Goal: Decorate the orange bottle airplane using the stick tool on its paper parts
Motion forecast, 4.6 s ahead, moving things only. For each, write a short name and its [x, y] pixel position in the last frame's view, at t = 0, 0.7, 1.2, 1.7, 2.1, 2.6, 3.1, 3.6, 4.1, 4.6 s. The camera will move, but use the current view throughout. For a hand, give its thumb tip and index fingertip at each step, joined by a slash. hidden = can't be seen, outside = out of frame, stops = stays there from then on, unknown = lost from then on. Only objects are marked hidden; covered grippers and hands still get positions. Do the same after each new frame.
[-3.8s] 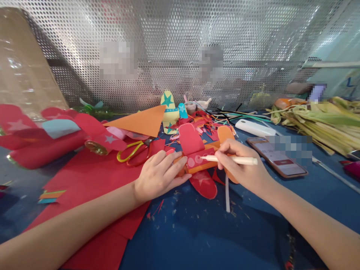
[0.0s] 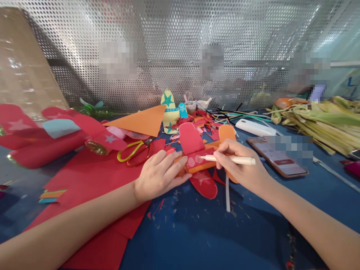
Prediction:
white marker pen: [228, 159] [229, 159] [241, 154] [234, 157] stops
right hand: [214, 153]/[221, 161] [215, 153]/[222, 161] [228, 144]/[231, 156] [218, 151]/[225, 156] stops

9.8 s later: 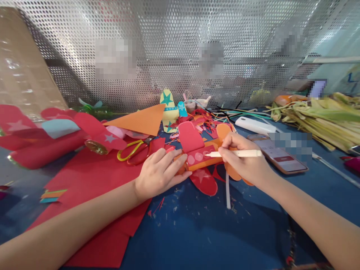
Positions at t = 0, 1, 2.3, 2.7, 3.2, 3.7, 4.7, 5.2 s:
right hand: [218, 150]/[227, 154] [219, 150]/[228, 155] [219, 151]/[228, 156] [222, 150]/[229, 155] [222, 150]/[229, 156] [223, 150]/[231, 155] [225, 148]/[232, 153] [225, 147]/[233, 153]

